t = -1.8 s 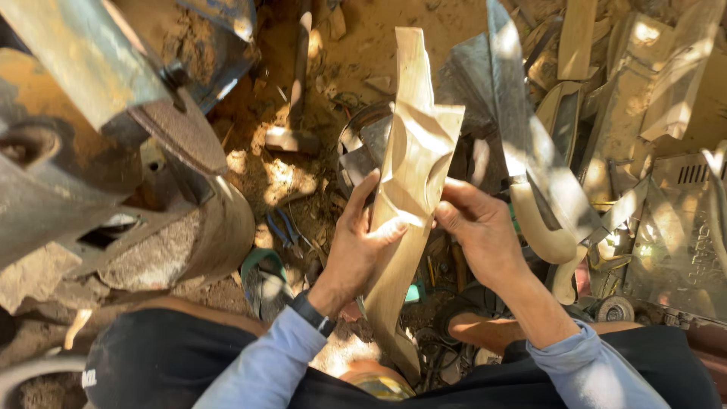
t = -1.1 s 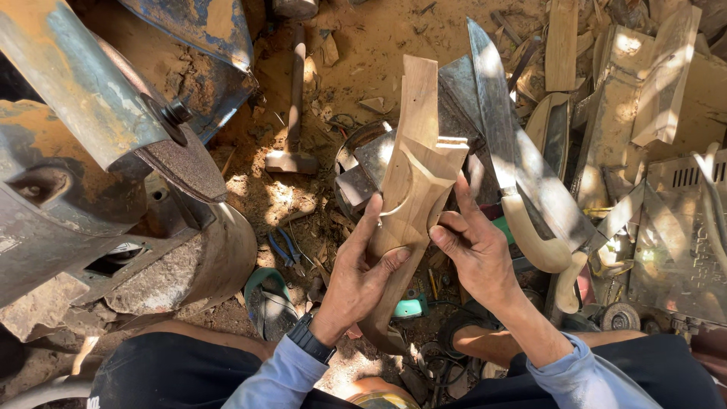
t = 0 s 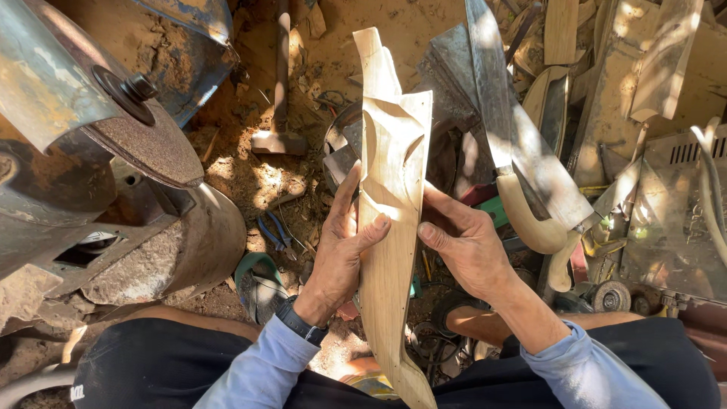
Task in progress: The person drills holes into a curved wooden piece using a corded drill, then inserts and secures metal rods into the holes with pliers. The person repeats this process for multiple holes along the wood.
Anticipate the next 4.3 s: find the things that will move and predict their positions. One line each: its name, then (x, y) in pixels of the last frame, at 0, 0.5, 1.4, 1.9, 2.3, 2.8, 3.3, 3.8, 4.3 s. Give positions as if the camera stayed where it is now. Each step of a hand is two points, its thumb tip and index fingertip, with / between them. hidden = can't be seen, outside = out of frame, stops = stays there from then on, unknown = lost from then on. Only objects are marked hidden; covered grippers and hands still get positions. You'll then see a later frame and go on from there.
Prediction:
curved wooden sheath: (392, 210) (376, 198) (321, 197) (347, 194) (378, 209) (381, 192) (364, 186) (368, 198) (376, 189)
green electric drill: (413, 289) (413, 289) (413, 289) (413, 289) (413, 289) (403, 297) (396, 303) (391, 307) (512, 244)
left hand: (387, 221)/(360, 167) (376, 212)/(342, 160) (319, 175)/(271, 149) (349, 188)/(322, 167) (377, 207)/(356, 185) (380, 249)/(385, 240) (353, 237)/(360, 226) (351, 251)/(360, 237) (367, 246)/(363, 250)
right hand: (423, 231)/(413, 187) (436, 210)/(412, 192) (398, 342)/(396, 280) (400, 292)/(398, 274) (396, 280)/(384, 258) (387, 267)/(379, 246) (392, 289)/(390, 280) (431, 322)/(406, 286) (498, 295)/(493, 265)

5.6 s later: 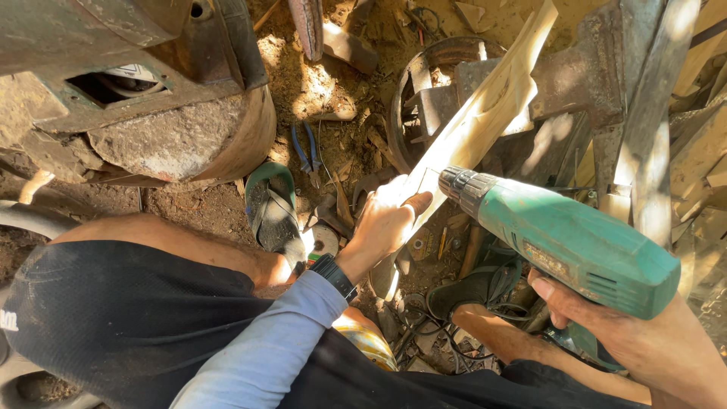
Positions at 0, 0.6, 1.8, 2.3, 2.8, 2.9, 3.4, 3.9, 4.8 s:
curved wooden sheath: (460, 148) (460, 143) (468, 148) (448, 119) (489, 87) (497, 114) (500, 96) (458, 97) (447, 42)
green electric drill: (568, 239) (569, 241) (543, 236) (694, 243) (510, 158) (520, 159) (512, 140) (523, 102) (523, 102)
left hand: (429, 194)/(423, 185) (425, 195)/(422, 185) (434, 201)/(423, 205) (411, 182)/(406, 168) (407, 198)/(398, 160) (422, 211)/(424, 167) (459, 163)/(444, 120) (436, 132)/(420, 108) (436, 84)/(406, 40)
right hand: (535, 279)/(543, 267) (538, 283)/(546, 271) (524, 283)/(532, 256) (562, 279)/(588, 228) (513, 185)/(551, 128) (506, 178)/(544, 124) (529, 170)/(541, 112) (492, 202)/(507, 155) (333, 189)/(337, 181)

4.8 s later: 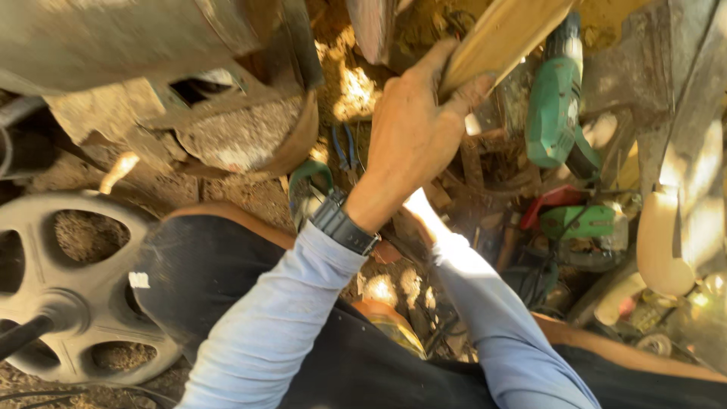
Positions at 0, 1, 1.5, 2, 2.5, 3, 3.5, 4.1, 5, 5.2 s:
curved wooden sheath: (500, 40) (551, 38) (643, 90) (663, 96) (713, 106) (718, 131) (722, 132) (681, 147) (707, 146) (690, 144)
thin metal wire: hidden (454, 207) (641, 163) (706, 174) outside outside (684, 262) (567, 210) (576, 230) (576, 226)
left hand: (489, 78)/(459, 38) (502, 98)/(495, 75) (553, 178)/(535, 150) (556, 188)/(539, 164) (548, 194)/(535, 165) (547, 208)/(536, 179) (532, 213)/(530, 185) (526, 227)/(516, 211) (524, 228)/(530, 197) (510, 225)/(529, 188)
right hand: (368, 183)/(371, 176) (484, 157)/(477, 138) (608, 185)/(606, 178) (556, 239)/(576, 211) (604, 244)/(624, 243) (580, 229)/(597, 227) (579, 232)/(572, 231) (590, 223)/(583, 217) (599, 249)/(557, 248) (591, 250)/(560, 238)

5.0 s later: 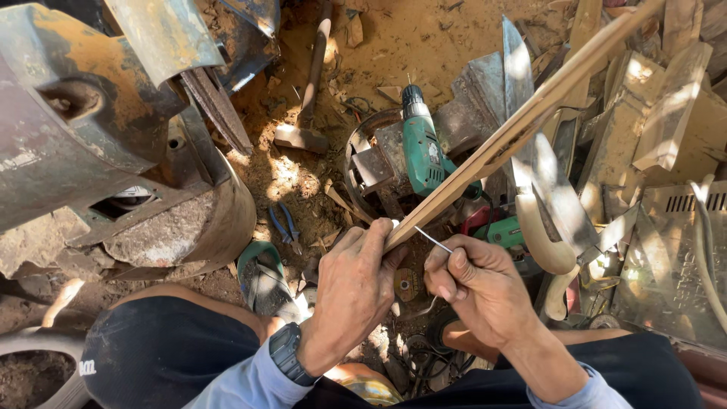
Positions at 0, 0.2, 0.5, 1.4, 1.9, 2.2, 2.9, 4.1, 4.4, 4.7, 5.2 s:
curved wooden sheath: (488, 157) (482, 158) (482, 163) (479, 161) (497, 162) (495, 176) (515, 176) (384, 125) (391, 106) (410, 110) (398, 123)
thin metal wire: (437, 243) (434, 240) (431, 237) (442, 323) (440, 329) (442, 310) (444, 260) (409, 222) (402, 209) (425, 212) (445, 222)
blue-handled pliers: (285, 226) (285, 226) (285, 226) (285, 226) (285, 226) (285, 226) (285, 226) (285, 226) (285, 226) (304, 230) (432, 267)
left hand: (400, 253)/(392, 228) (392, 254)/(390, 221) (388, 264)/(410, 211) (388, 267)/(405, 216) (392, 278)/(406, 236) (401, 281)/(409, 242) (408, 286)/(411, 248) (363, 185)/(356, 147) (362, 181)/(357, 139) (372, 188)/(364, 147) (377, 202)/(380, 149)
right hand: (458, 253)/(431, 262) (447, 256)/(429, 253) (440, 245)/(437, 241) (433, 249)/(423, 253) (447, 252)/(435, 253) (447, 259)/(441, 257) (447, 268)/(446, 259) (346, 239)/(348, 241) (290, 217)/(292, 219) (299, 222)/(294, 224) (442, 238)/(421, 246)

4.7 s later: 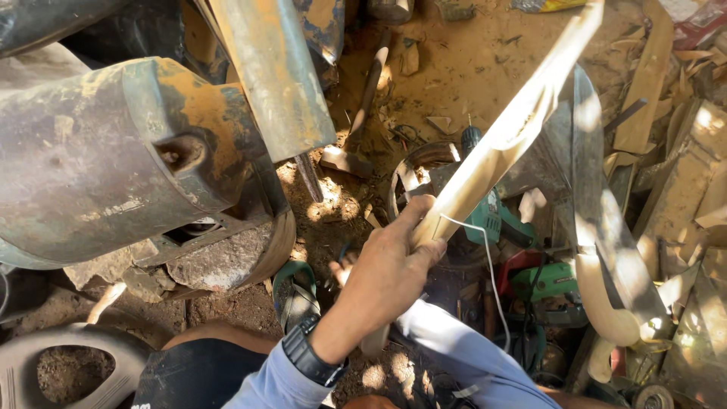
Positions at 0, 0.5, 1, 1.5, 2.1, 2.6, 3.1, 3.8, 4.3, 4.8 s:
curved wooden sheath: (483, 170) (471, 183) (448, 180) (494, 182) (486, 201) (485, 198) (446, 190) (451, 192) (504, 224) (489, 275)
thin metal wire: (492, 273) (597, 332) (640, 304) (662, 262) outside outside (595, 284) (606, 322) (615, 356) (615, 356)
blue-handled pliers: (343, 259) (475, 312) (687, 291) (509, 332) (501, 324) (501, 319) (471, 330) (425, 329) (474, 353) (474, 353)
left hand: (439, 244)/(430, 200) (446, 260)/(447, 205) (482, 261)/(449, 192) (500, 213)/(481, 176) (505, 213)/(520, 203) (516, 224)/(522, 204) (471, 214)/(459, 204) (472, 220)/(444, 183) (499, 266)/(490, 229) (503, 247)/(467, 215)
right hand: (342, 253)/(336, 253) (489, 285)/(465, 290) (676, 287)/(722, 277) (536, 342)/(513, 368) (520, 324)/(501, 352) (519, 323)/(496, 348) (486, 327)/(462, 348) (424, 362)/(441, 355) (534, 257)/(530, 222) (505, 267)/(499, 249)

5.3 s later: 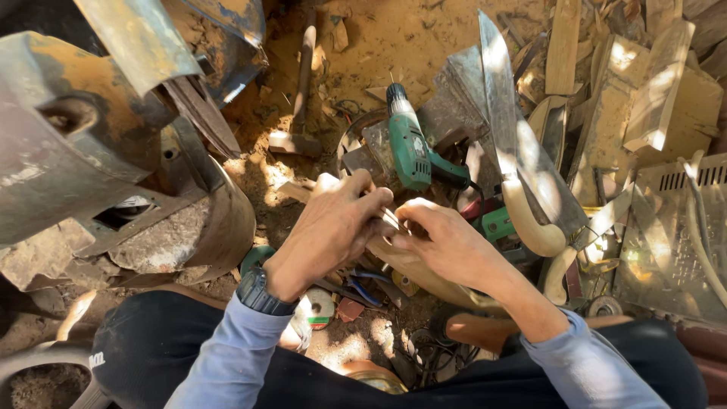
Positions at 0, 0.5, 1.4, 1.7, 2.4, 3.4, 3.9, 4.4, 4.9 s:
curved wooden sheath: (392, 244) (436, 231) (483, 153) (487, 152) (424, 161) (370, 187) (376, 187) (389, 182) (381, 187)
green electric drill: (409, 144) (409, 144) (409, 144) (409, 144) (409, 144) (400, 155) (414, 163) (394, 281) (402, 276)
left hand: (390, 230)/(390, 198) (385, 251)/(380, 231) (399, 236)/(392, 229) (402, 240)/(394, 233) (392, 242)/(398, 242) (357, 239)/(360, 229) (367, 244)/(368, 248) (375, 264)/(373, 266) (367, 254)/(366, 242)
right hand: (398, 244)/(400, 222) (452, 234)/(446, 216) (461, 185)/(455, 161) (458, 184)/(456, 159) (441, 199)/(440, 175) (430, 206)/(439, 154) (457, 201)/(450, 166) (461, 315)/(461, 272) (454, 305)/(453, 270)

